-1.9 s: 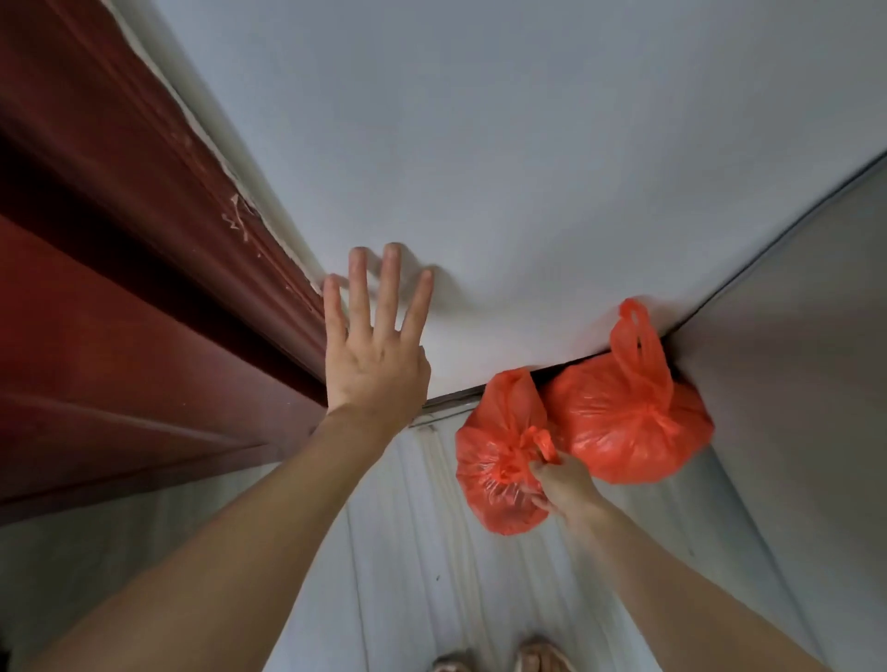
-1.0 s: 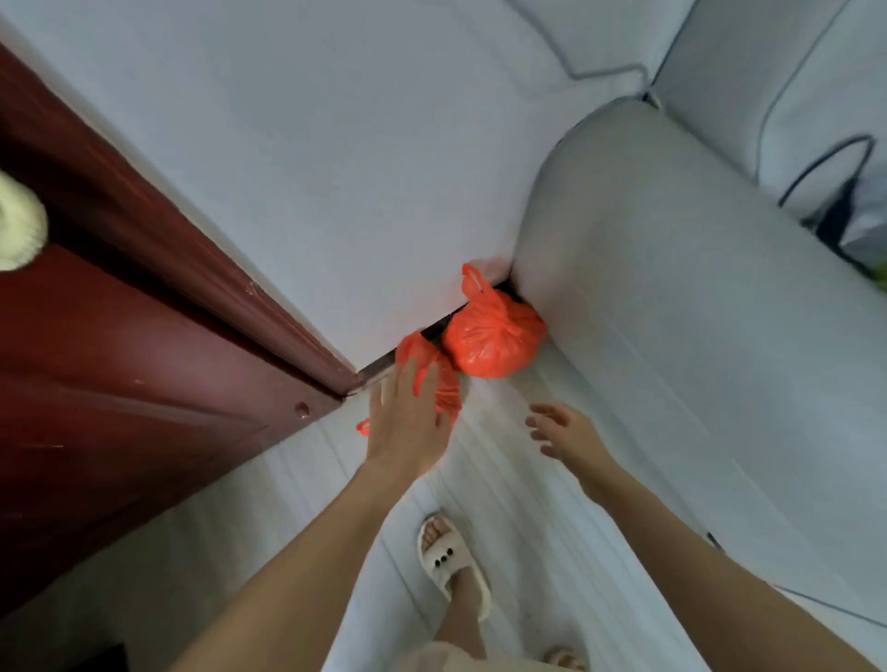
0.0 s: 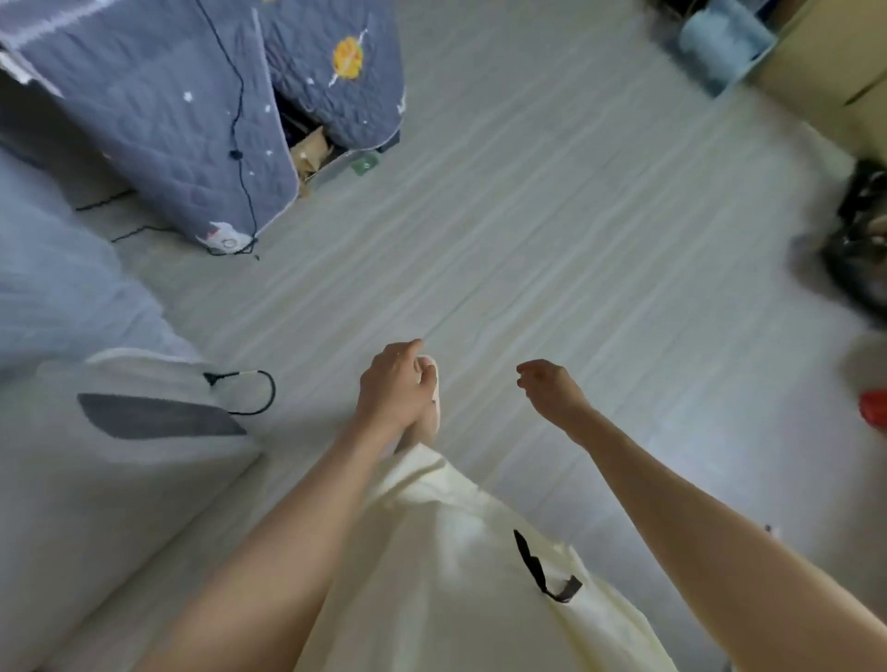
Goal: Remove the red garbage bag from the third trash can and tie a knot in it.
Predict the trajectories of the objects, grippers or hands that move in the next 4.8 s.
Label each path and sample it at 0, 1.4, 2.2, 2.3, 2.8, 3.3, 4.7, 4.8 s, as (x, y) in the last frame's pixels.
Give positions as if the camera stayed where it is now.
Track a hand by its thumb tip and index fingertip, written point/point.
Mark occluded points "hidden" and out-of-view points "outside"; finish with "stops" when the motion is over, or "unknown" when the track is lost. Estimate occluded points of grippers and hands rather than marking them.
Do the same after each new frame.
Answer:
left hand: (428, 365)/(418, 338) outside outside outside outside outside outside outside
right hand: (529, 377)/(512, 369) outside outside outside outside outside outside outside

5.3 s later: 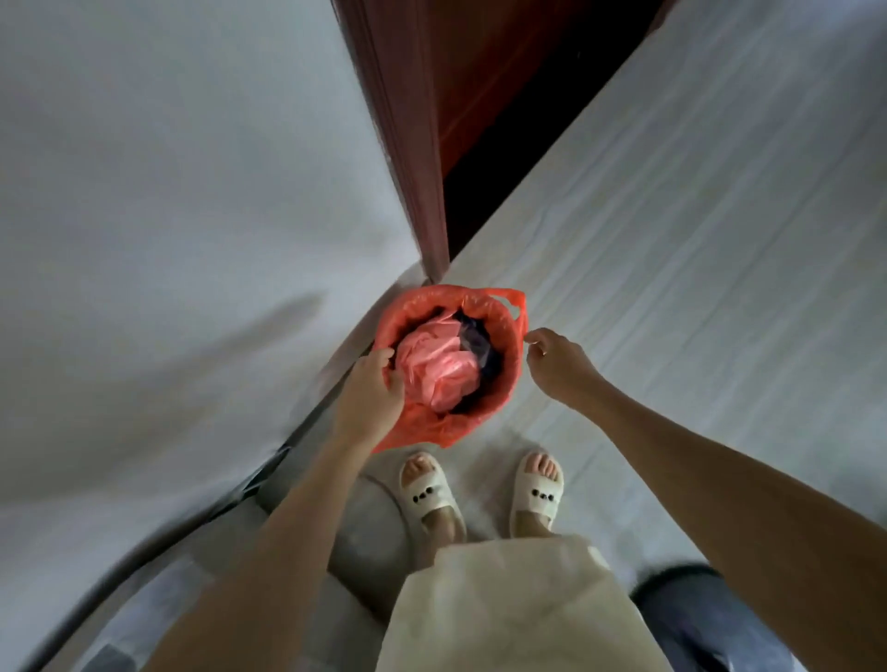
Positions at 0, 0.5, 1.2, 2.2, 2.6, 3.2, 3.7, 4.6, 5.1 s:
red garbage bag with pink and dark trash: (446, 363) (447, 379) (451, 369) (456, 369) (447, 383) (438, 391) (432, 395) (432, 421) (427, 433)
left hand: (404, 364)/(402, 358) (424, 305)/(410, 289) (424, 317)/(427, 300) (423, 324)/(423, 318) (406, 343)/(398, 326) (373, 392)/(364, 370) (387, 390)/(383, 373) (373, 396)/(384, 382) (372, 399)/(383, 393)
right hand: (538, 349)/(526, 341) (465, 297)/(470, 279) (464, 328)/(462, 322) (477, 323)/(480, 308) (496, 351)/(501, 321) (489, 380)/(497, 356) (476, 369)/(459, 355) (493, 361)/(470, 375) (475, 372)/(454, 383)

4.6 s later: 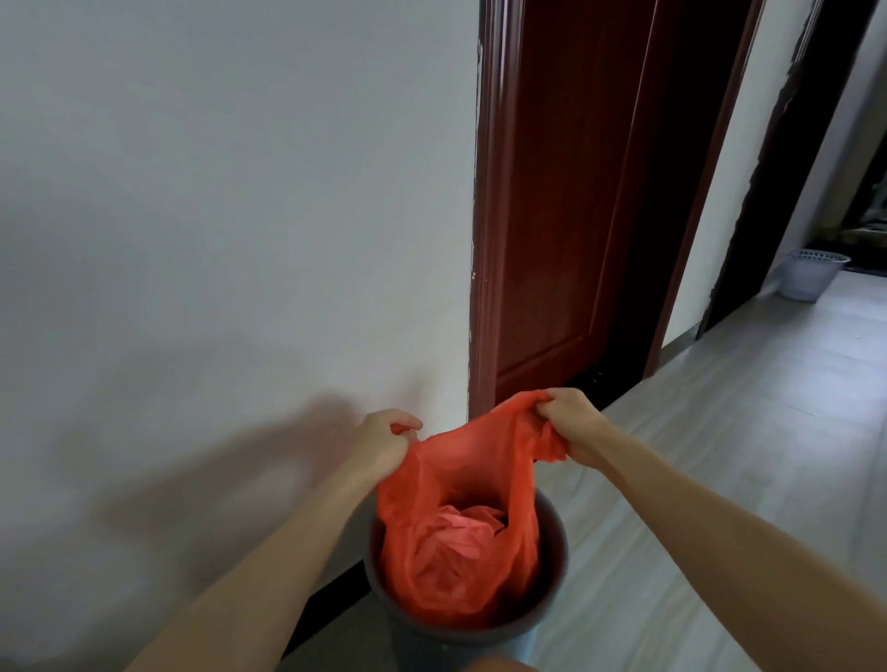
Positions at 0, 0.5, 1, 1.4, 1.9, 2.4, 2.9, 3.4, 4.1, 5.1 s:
red garbage bag with pink and dark trash: (460, 520) (455, 509) (444, 538) (447, 530) (447, 540) (472, 538) (477, 522) (498, 455) (766, 615) outside
left hand: (404, 432)/(420, 424) (408, 410)/(422, 404) (414, 391)/(420, 387) (388, 368)/(395, 370) (374, 560)/(357, 529) (386, 550)/(376, 516) (401, 560)/(405, 558) (402, 480)/(394, 486) (763, 455)/(727, 390) (758, 448)/(777, 472)
right hand: (544, 416)/(519, 418) (525, 399)/(503, 393) (427, 485)/(449, 430) (457, 429)/(448, 437) (460, 438)/(448, 448) (541, 438)/(528, 443) (515, 392)/(495, 395) (595, 313)/(578, 312) (785, 461)/(796, 454) outside

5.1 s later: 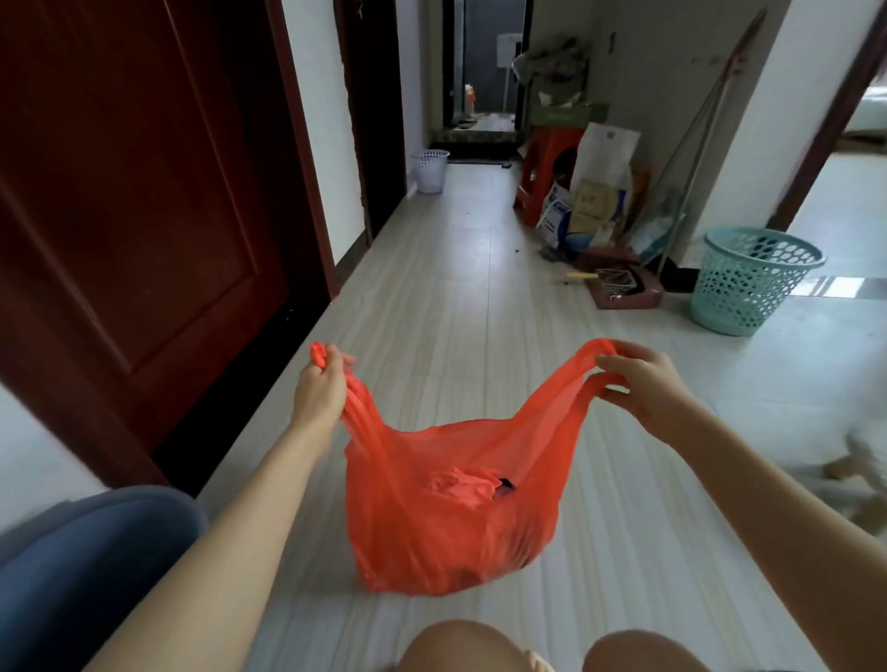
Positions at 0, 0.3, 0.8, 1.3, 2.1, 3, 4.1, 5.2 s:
left hand: (331, 342)/(356, 355) (387, 418)/(348, 400) (408, 465)/(360, 415) (376, 427)/(390, 440) (382, 423)/(398, 442) (429, 439)/(447, 439) (423, 450)/(432, 454) (451, 483)/(449, 465)
right hand: (594, 363)/(587, 344) (562, 468)/(594, 410) (480, 463)/(514, 393) (520, 402)/(508, 405) (513, 465)/(510, 467) (492, 452)/(489, 451) (480, 463)/(472, 461) (469, 462)/(476, 451)

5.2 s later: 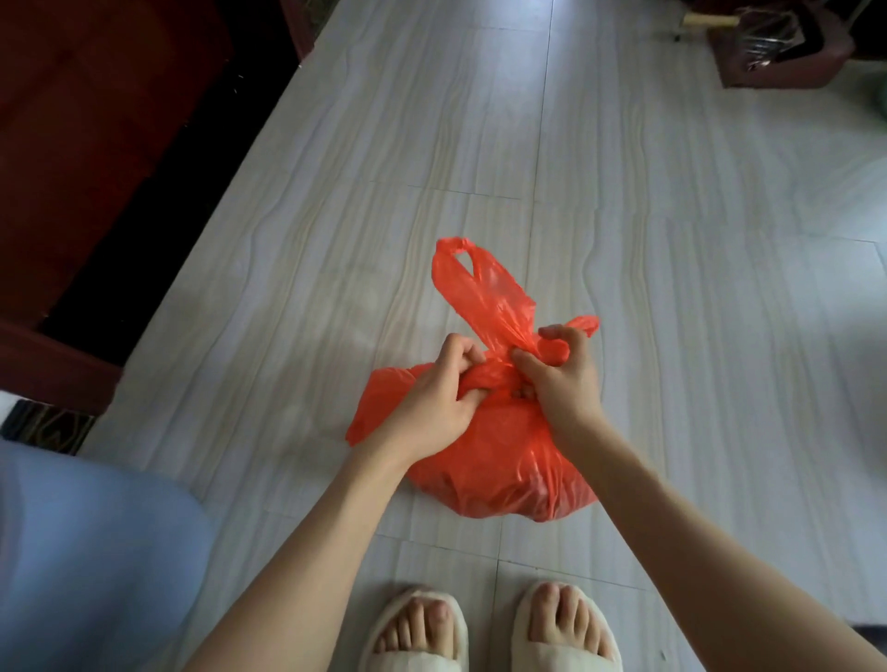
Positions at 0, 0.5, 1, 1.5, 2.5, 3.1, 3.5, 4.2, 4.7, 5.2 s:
red garbage bag with pink and dark trash: (488, 443) (485, 438) (489, 447) (502, 443) (502, 428) (502, 451) (476, 413) (508, 442) (503, 440) (492, 433)
left hand: (484, 388)/(483, 363) (458, 371)/(479, 373) (476, 385)/(495, 377) (482, 387)/(483, 392) (432, 362)/(416, 407) (386, 404)/(363, 446) (389, 377)/(381, 348) (293, 405)/(313, 408) (334, 385)/(367, 375) (464, 397)/(459, 384)
right hand: (516, 353)/(530, 337) (492, 373)/(499, 393) (512, 382)/(508, 407) (523, 363)/(519, 387) (560, 366)/(539, 347) (609, 402)/(593, 380) (589, 392)/(586, 357) (630, 432)/(626, 403) (597, 383)/(598, 375) (581, 395)/(581, 379)

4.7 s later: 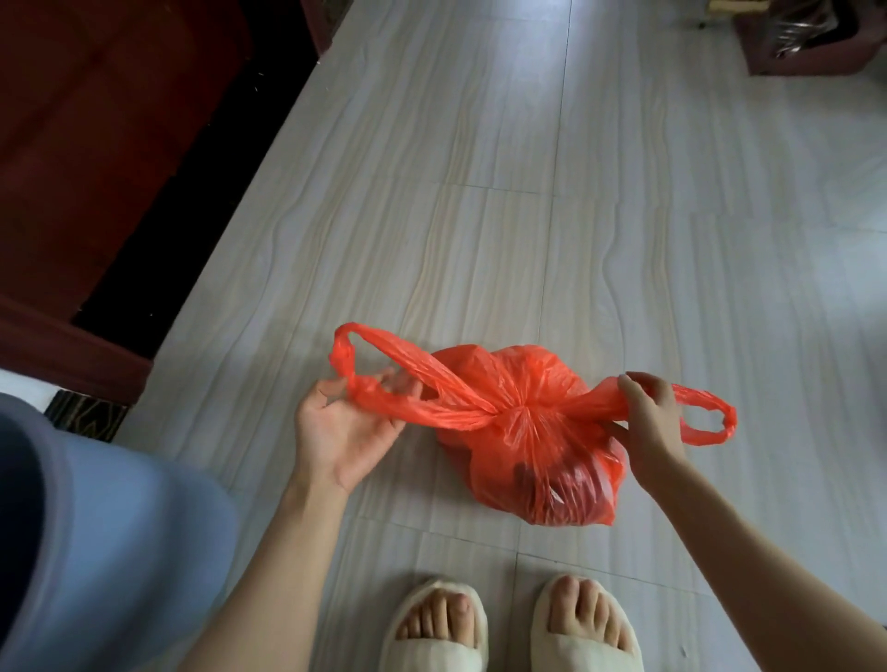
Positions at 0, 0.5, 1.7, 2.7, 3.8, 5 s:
red garbage bag with pink and dark trash: (527, 432) (515, 425) (491, 454) (482, 368) (462, 419) (464, 388)
left hand: (362, 376)/(393, 367) (491, 389)/(483, 377) (495, 374)/(490, 395) (462, 380)/(474, 360) (474, 390)/(470, 360) (411, 380)/(416, 368)
right hand: (621, 377)/(622, 369) (604, 389)/(604, 373) (589, 356)/(576, 329) (593, 429)/(569, 423) (558, 386)/(536, 397) (563, 421)/(559, 435)

